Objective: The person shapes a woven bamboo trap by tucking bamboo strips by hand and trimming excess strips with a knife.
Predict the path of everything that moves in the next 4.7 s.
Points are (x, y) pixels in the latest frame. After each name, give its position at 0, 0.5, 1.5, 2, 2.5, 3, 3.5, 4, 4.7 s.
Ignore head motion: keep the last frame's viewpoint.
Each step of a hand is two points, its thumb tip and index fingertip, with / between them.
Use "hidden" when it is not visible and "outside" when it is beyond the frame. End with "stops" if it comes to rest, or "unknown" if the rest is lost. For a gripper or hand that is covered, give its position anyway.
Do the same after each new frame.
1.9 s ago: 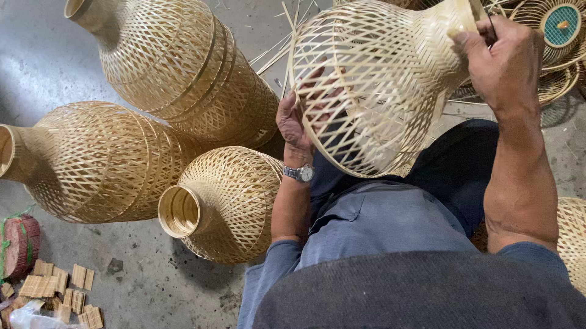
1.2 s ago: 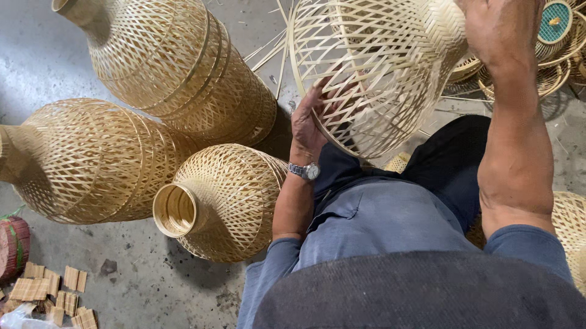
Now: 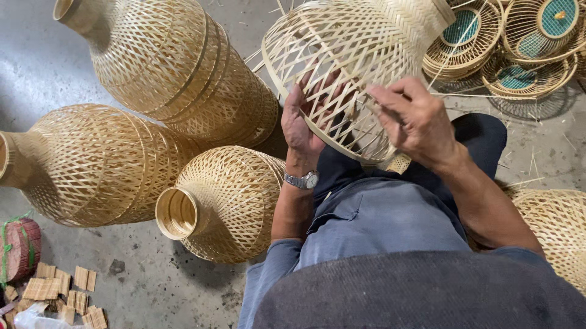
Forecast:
pale woven bamboo trap: (353, 73) (330, 73) (323, 75) (325, 83) (324, 82) (333, 99) (338, 105) (353, 83) (358, 66)
knife with wooden handle: (404, 114) (418, 127) (412, 137) (411, 137) (406, 140) (401, 110) (426, 62) (454, 9) (488, 9)
left hand: (294, 87)/(318, 66) (288, 98)/(310, 74) (280, 109)/(301, 82) (267, 99)/(290, 76) (267, 98)/(291, 74) (260, 88)/(289, 68) (256, 87)/(295, 64) (279, 100)/(319, 78) (310, 106)/(313, 79)
right hand: (375, 107)/(369, 90) (342, 137)/(350, 89) (330, 150)/(338, 92) (338, 138)/(346, 92) (336, 147)/(342, 101) (366, 108)/(373, 85) (398, 50)/(414, 50) (426, 24)/(437, 15) (452, 18)/(469, 16)

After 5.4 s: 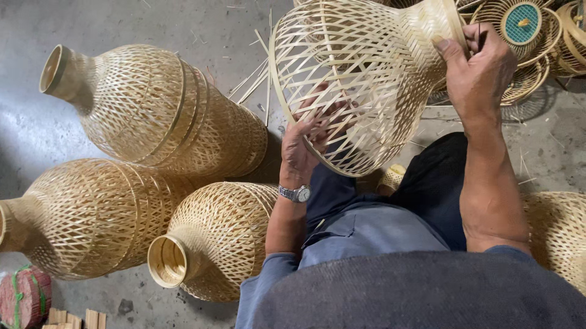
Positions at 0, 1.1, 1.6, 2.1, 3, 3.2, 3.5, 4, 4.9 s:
pale woven bamboo trap: (357, 80) (362, 71) (362, 87) (362, 83) (329, 68) (327, 68) (324, 68) (314, 65) (303, 63)
knife with wooden handle: (479, 38) hidden (454, 192) (457, 177) (420, 172) (418, 171) (420, 171) (418, 170) (410, 166)
left hand: (309, 116)/(320, 93) (306, 100)/(320, 94) (293, 87)/(322, 74) (292, 91)/(319, 68) (305, 110)/(328, 85) (305, 112)/(326, 87) (308, 114)/(327, 88) (312, 117)/(328, 89) (313, 123)/(323, 92)
right hand: (443, 47)/(456, 41) (460, 31)/(472, 28) (501, 132)/(454, 148) (478, 127)/(454, 115) (371, 120)/(360, 89) (370, 118)/(358, 91) (370, 117)/(358, 91) (365, 113)/(356, 94) (364, 111)/(353, 90)

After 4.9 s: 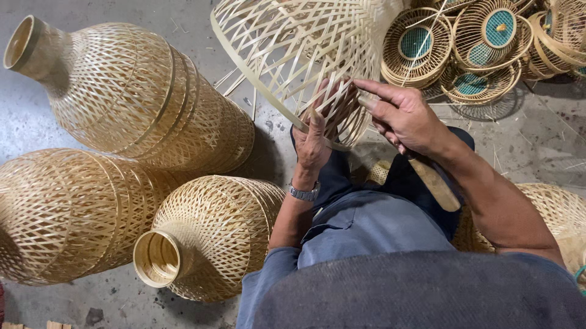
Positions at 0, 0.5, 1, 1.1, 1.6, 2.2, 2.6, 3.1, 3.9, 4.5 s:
pale woven bamboo trap: (307, 53) (298, 56) (304, 51) (304, 48) (300, 46) (303, 45) (321, 48) (339, 58) (335, 58) (327, 54)
knife with wooden handle: (413, 159) (406, 158) (414, 155) (415, 152) (415, 156) (416, 153) (436, 146) (438, 151) stops
left hand: (316, 115)/(325, 84) (314, 115)/(319, 85) (312, 115)/(318, 84) (311, 115)/(318, 84) (312, 118)/(315, 86) (304, 116)/(312, 81) (290, 111)/(304, 79) (287, 105)/(307, 76) (288, 107)/(307, 79) (290, 110)/(307, 84)
right hand: (368, 104)/(356, 83) (362, 101)/(348, 81) (364, 101)/(348, 82) (363, 102)/(348, 82) (359, 108)/(346, 85) (362, 97)/(346, 77) (371, 96)/(344, 80) (369, 102)/(346, 82) stops

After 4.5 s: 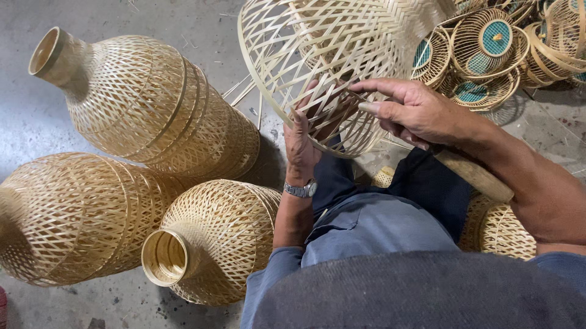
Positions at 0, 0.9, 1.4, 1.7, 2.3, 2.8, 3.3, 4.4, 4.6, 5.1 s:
pale woven bamboo trap: (331, 59) (308, 51) (315, 59) (322, 65) (354, 74) (330, 64) (318, 59) (333, 65) (333, 65) (326, 61)
knife with wooden handle: (440, 153) (416, 152) (414, 153) (421, 151) (420, 159) (423, 166) (416, 165) (370, 99) (373, 103) (429, 159)
left hand: (295, 112)/(312, 88) (312, 115)/(320, 86) (309, 114)/(319, 89) (306, 114)/(317, 88) (294, 109)/(318, 82) (306, 119)/(319, 93) (319, 127)/(328, 97) (333, 122)/(341, 101) (332, 124)/(341, 103) (334, 129)/(344, 103)
right hand: (373, 107)/(351, 88) (362, 101)/(349, 84) (363, 103)/(348, 86) (370, 101)/(353, 85) (371, 106)/(357, 86) (377, 117)/(368, 82) (367, 115)/(360, 80) (373, 114)/(366, 87) (374, 117)/(368, 84) (378, 113)/(366, 76)

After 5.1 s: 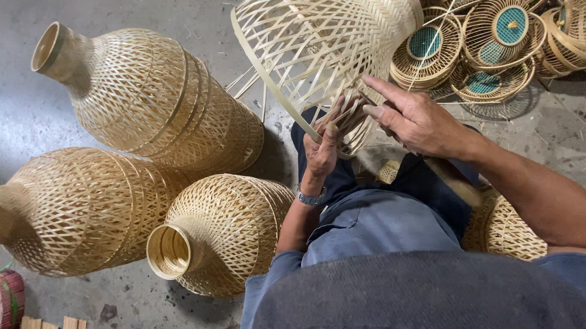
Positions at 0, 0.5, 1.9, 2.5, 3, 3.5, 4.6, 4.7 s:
pale woven bamboo trap: (322, 55) (300, 55) (307, 56) (356, 77) (362, 78) (360, 78) (367, 79) (366, 80)
knife with wooden handle: (427, 157) (417, 157) (369, 87) (493, 66) (493, 72) (494, 67) hidden hidden
left hand: (331, 125)/(342, 98) (346, 126)/(345, 100) (323, 127)/(329, 104) (296, 116)/(323, 97) (297, 114)/(326, 98) (298, 110)/(326, 94) stops
right hand: (375, 110)/(362, 71) (368, 104)/(357, 75) (362, 103)/(354, 73) (392, 102)/(350, 83) (386, 107)/(345, 94) (394, 109)/(347, 86) (386, 83)/(359, 67) (410, 31)/(394, 2)

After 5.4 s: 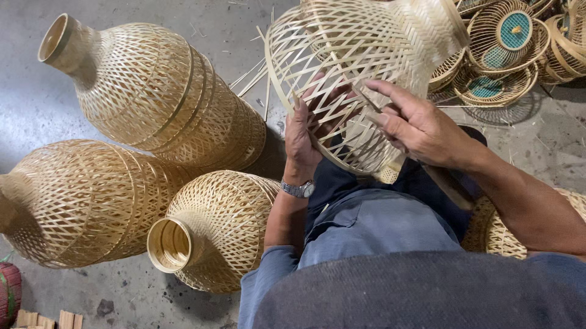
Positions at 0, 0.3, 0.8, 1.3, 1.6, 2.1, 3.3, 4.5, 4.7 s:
pale woven bamboo trap: (357, 75) (344, 66) (333, 59) (321, 55) (320, 55) (318, 55) (353, 93) (356, 106) (357, 107)
knife with wooden handle: (423, 163) (421, 165) (422, 165) (420, 166) (422, 166) (413, 163) (419, 162) (450, 48) (453, 52)
left hand: (295, 98)/(323, 75) (303, 105)/(324, 78) (308, 112)/(324, 88) (309, 115)/(321, 84) (309, 116)/(321, 86) (311, 116)/(322, 87) (277, 99)/(312, 77) (279, 119)/(314, 97) (281, 120)/(314, 98)
right hand: (380, 120)/(368, 83) (377, 115)/(361, 86) (377, 111)/(360, 89) (378, 111)/(359, 88) (379, 111)/(359, 89) (373, 110)/(359, 88) (376, 117)/(369, 93) (422, 66)/(444, 57) (425, 71)/(447, 60)

